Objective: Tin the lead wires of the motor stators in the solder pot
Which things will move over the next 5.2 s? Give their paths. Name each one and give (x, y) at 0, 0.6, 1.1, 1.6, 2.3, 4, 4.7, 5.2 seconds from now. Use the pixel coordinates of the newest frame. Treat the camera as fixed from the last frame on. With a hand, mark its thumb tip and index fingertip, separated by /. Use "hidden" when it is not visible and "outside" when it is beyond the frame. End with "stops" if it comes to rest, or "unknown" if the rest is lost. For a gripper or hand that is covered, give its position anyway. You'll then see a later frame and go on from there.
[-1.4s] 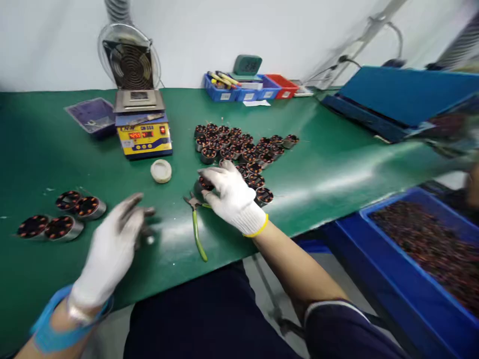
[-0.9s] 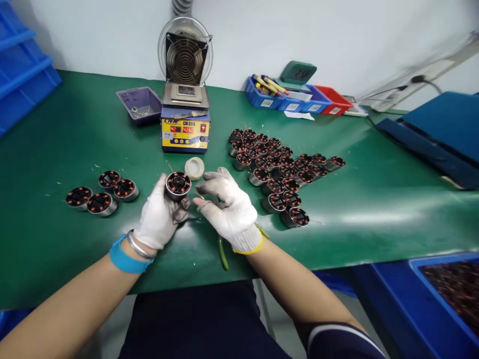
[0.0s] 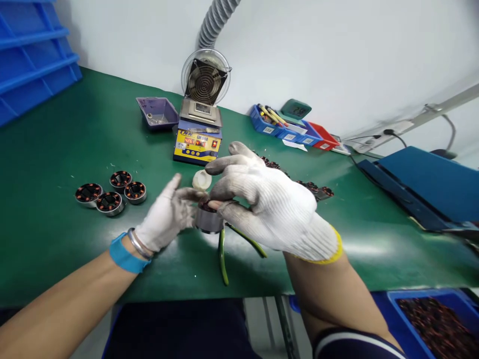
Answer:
copper-wound motor stator: (209, 216) (204, 211) (220, 205) (221, 204) (225, 187) hidden hidden (203, 193)
left hand: (182, 173)/(191, 194) (217, 205)/(205, 186) (196, 207)/(192, 215) (209, 208)/(201, 213) (187, 185)/(184, 194) (204, 213)/(204, 202) (205, 216)/(203, 203) (206, 202)/(194, 185)
right hand: (216, 202)/(214, 205) (209, 224)/(211, 189) (221, 210)/(216, 191) (224, 210)/(221, 190) (221, 196)/(228, 178) (206, 106)/(207, 92) (208, 89)/(215, 92) (196, 201)/(203, 180)

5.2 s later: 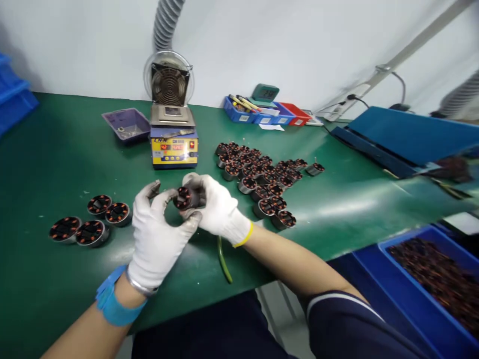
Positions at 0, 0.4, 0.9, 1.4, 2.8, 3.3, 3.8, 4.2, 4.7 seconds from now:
copper-wound motor stator: (188, 198) (160, 208) (139, 208) stops
copper-wound motor stator: (231, 172) (216, 181) (197, 193) (177, 206) (188, 231) (202, 221) (203, 214) (212, 202) (209, 183)
left hand: (191, 208)/(175, 194) (168, 211)/(162, 215) (200, 215)/(190, 202) (167, 193)/(183, 200) (176, 192)/(205, 217) (203, 212)/(198, 215) (201, 217)/(192, 230) (182, 201)/(180, 210) (198, 210)/(193, 207)
right hand: (182, 209)/(185, 186) (212, 198)/(219, 164) (230, 178)/(223, 167) (197, 212)/(197, 196) (211, 236)/(197, 196) (202, 238)/(193, 206) (205, 228)/(200, 199) (209, 213)/(210, 187) (207, 195)/(204, 176)

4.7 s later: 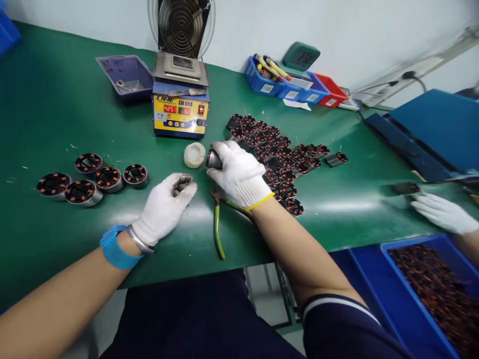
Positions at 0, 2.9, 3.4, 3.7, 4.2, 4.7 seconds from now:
copper-wound motor stator: (214, 159) hidden (174, 186) (147, 173) (139, 172) (139, 172)
copper-wound motor stator: (258, 165) (258, 165) (258, 165) (256, 165) (203, 196) (195, 191)
left hand: (198, 183)/(194, 181) (196, 192)/(185, 169) (180, 188)/(175, 189) (171, 183)/(159, 168) (203, 182)/(204, 200) (199, 184)/(194, 188)

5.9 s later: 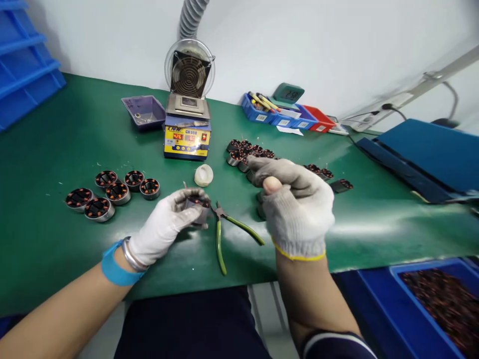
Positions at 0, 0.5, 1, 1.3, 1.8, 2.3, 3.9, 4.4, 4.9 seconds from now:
copper-wound motor stator: (198, 207) (207, 214) (213, 215) (218, 206) (212, 208) (226, 181) hidden hidden (196, 129)
left hand: (206, 206)/(205, 196) (212, 221)/(209, 188) (206, 214)/(205, 206) (192, 211)/(183, 223) (197, 200)/(189, 206) (204, 212)/(197, 220) (183, 203)/(166, 196) (192, 219)/(184, 202) (194, 202)/(180, 173)
right hand: (247, 191)/(247, 197) (205, 222)/(200, 196) (214, 222)/(203, 197) (216, 214)/(211, 189) (213, 216)/(209, 191) (224, 191)/(226, 175) unknown

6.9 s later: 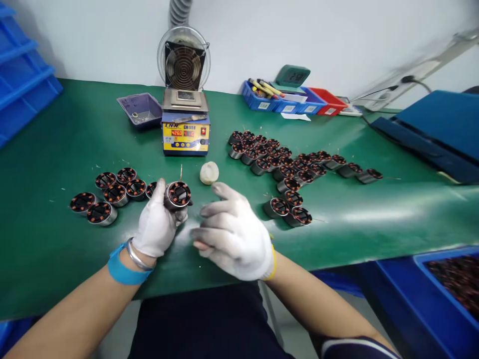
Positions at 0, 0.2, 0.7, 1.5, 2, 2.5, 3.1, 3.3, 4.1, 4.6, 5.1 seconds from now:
copper-wound motor stator: (177, 196) (187, 205) (177, 213) (207, 210) (224, 202) (226, 201) (227, 203) (229, 203) (227, 170) hidden hidden
left hand: (167, 175)/(180, 186) (175, 181)/(194, 194) (172, 176)/(184, 201) (196, 191)/(203, 197) (193, 208)/(193, 216) (181, 184)/(181, 190) (205, 206)/(200, 210) (216, 213)/(204, 213) (210, 220)/(206, 207) (197, 210)/(176, 191) (201, 223)/(191, 200)
right hand: (200, 236)/(197, 233) (204, 182)/(201, 181) (206, 200)/(201, 207) (203, 225)/(200, 192) (215, 214)/(214, 190) (215, 217)/(218, 189) (214, 218)/(221, 192) (217, 218)/(225, 193) (225, 181)/(222, 165) (226, 168)/(227, 169) unknown

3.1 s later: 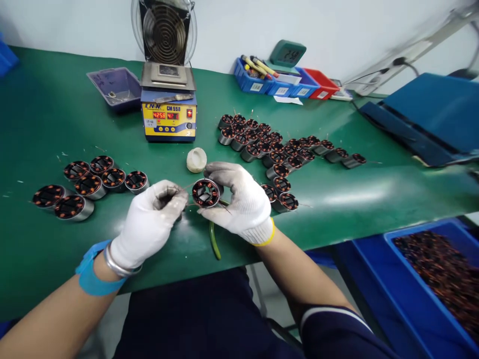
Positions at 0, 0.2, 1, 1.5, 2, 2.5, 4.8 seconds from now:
copper-wound motor stator: (207, 192) (209, 192) (212, 156) hidden hidden hidden (124, 155)
left hand: (187, 196)/(182, 201) (198, 203)/(186, 204) (196, 210)/(192, 197) (182, 200)/(160, 181) (187, 213)/(177, 190) (180, 209)/(169, 189) unknown
right hand: (197, 209)/(205, 180) (201, 208)/(209, 181) (212, 168)/(209, 151) (213, 154)/(214, 155) unknown

